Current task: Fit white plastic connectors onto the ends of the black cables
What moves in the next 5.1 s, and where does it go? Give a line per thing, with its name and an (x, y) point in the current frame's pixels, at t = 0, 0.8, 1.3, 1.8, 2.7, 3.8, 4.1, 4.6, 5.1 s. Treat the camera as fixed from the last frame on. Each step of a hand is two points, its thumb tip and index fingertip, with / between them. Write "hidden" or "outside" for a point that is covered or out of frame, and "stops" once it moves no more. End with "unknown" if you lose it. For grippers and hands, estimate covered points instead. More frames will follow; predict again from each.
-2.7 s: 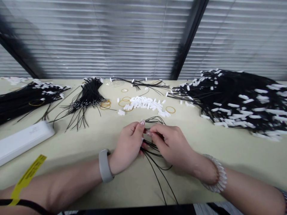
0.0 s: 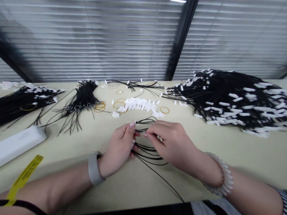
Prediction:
looped black cable harness with white connectors: (147, 143) (146, 147) (145, 147) (143, 147) (144, 146) (147, 143) (143, 128) (146, 133) (146, 139)
left hand: (136, 122)/(138, 136) (141, 123)/(140, 138) (141, 123)/(140, 138) (137, 123)/(138, 138) (137, 125)/(139, 138) (135, 121)/(137, 133) (129, 117)/(133, 130) (128, 120)/(133, 131) (134, 123)/(138, 137)
right hand: (149, 133)/(148, 140) (146, 142)/(149, 145) (147, 138)/(144, 142) (146, 136)/(142, 143) (145, 138)/(144, 142) (149, 134)/(142, 127) (155, 169)/(144, 176) (183, 92)/(178, 89) (151, 134)/(161, 144)

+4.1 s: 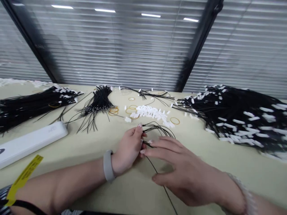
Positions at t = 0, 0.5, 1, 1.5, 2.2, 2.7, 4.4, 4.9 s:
looped black cable harness with white connectors: (156, 135) (160, 141) (160, 146) (160, 148) (160, 152) (170, 158) hidden hidden
left hand: (145, 123)/(146, 136) (143, 125)/(147, 136) (149, 130)/(151, 143) (149, 131)/(150, 143) (150, 133)/(150, 145) (159, 139)/(157, 151) unknown
right hand: (168, 177)/(158, 182) (200, 106)/(194, 103) (165, 142)/(174, 152) (164, 143)/(173, 154) (156, 144)/(164, 157) (167, 139)/(161, 133) (232, 99)/(243, 92) (242, 95)/(253, 90)

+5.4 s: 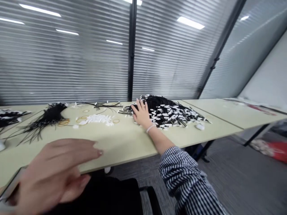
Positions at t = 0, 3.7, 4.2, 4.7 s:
left hand: (86, 165)/(101, 153) (135, 149)/(143, 147) (130, 153)/(143, 146) (129, 145)/(136, 142)
right hand: (134, 114)/(133, 104) (174, 95)/(176, 95) unknown

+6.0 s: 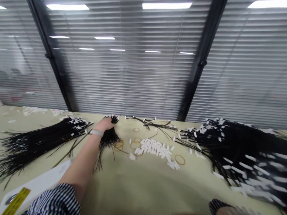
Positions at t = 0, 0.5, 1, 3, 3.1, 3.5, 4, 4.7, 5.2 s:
black cable harness with white connector: hidden hidden (107, 114) (171, 195) (171, 195) (171, 195) (171, 195) (171, 195) hidden
small bunch of black cables with white connectors: hidden hidden hidden (160, 175) (170, 172) (198, 173) outside (235, 210) (214, 199)
thick bunch of black cables with white connectors: hidden hidden hidden (111, 128) (112, 127) (122, 124) (174, 150) (179, 195) (176, 212)

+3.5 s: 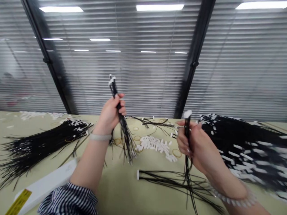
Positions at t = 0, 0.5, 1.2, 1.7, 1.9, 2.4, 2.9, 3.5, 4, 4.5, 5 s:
small bunch of black cables with white connectors: (188, 156) (225, 185) (220, 186) (204, 179) (218, 173) (175, 195) (169, 195) (169, 195) (169, 195) hidden hidden
thick bunch of black cables with white connectors: (123, 122) (167, 138) (175, 180) (174, 193) (173, 194) (170, 200) stops
bunch of black cables with two white connectors: hidden hidden hidden hidden hidden hidden (109, 131) (106, 125) (94, 120) (147, 147) (184, 188)
left hand: (119, 97)/(124, 98) (153, 134)/(151, 124) (138, 183)/(136, 178) (137, 188)/(140, 184) (136, 209)/(138, 202) (131, 175)/(133, 164) (117, 124)/(115, 122) (107, 112)/(108, 113) (96, 101)/(99, 102) (142, 115)/(151, 120) (147, 166)/(148, 157)
right hand: (186, 125)/(176, 125) (188, 169)/(195, 176) (198, 181)/(203, 189) (194, 174)/(187, 172) (203, 173)/(198, 162) (173, 198)/(161, 179) (173, 186)/(163, 167) (174, 181)/(166, 165) (171, 184)/(163, 168) (146, 166)/(142, 156) (196, 192)/outside

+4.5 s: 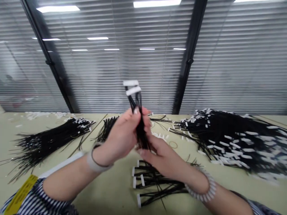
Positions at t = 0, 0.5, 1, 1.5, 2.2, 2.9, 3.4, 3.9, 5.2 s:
bunch of black cables with two white connectors: (142, 131) (174, 166) (175, 149) (165, 158) (169, 166) hidden hidden hidden hidden
black cable harness with white connector: (124, 130) (124, 130) (124, 130) (127, 128) (122, 114) (172, 162) hidden hidden hidden
black cable harness with white connector: hidden hidden hidden hidden hidden (111, 128) (109, 122) (107, 115) hidden
left hand: (137, 107)/(145, 111) (144, 151)/(146, 145) (134, 151)/(133, 151) (127, 129)/(125, 128) (123, 114)/(123, 116) (120, 122)/(118, 121) unknown
right hand: (142, 148)/(140, 143) (184, 170)/(194, 188) (179, 153)/(184, 162) (168, 160)/(165, 164) (164, 146)/(160, 136) (167, 163)/(164, 162) (168, 155)/(163, 146) (171, 153)/(165, 144) (171, 167)/(165, 154)

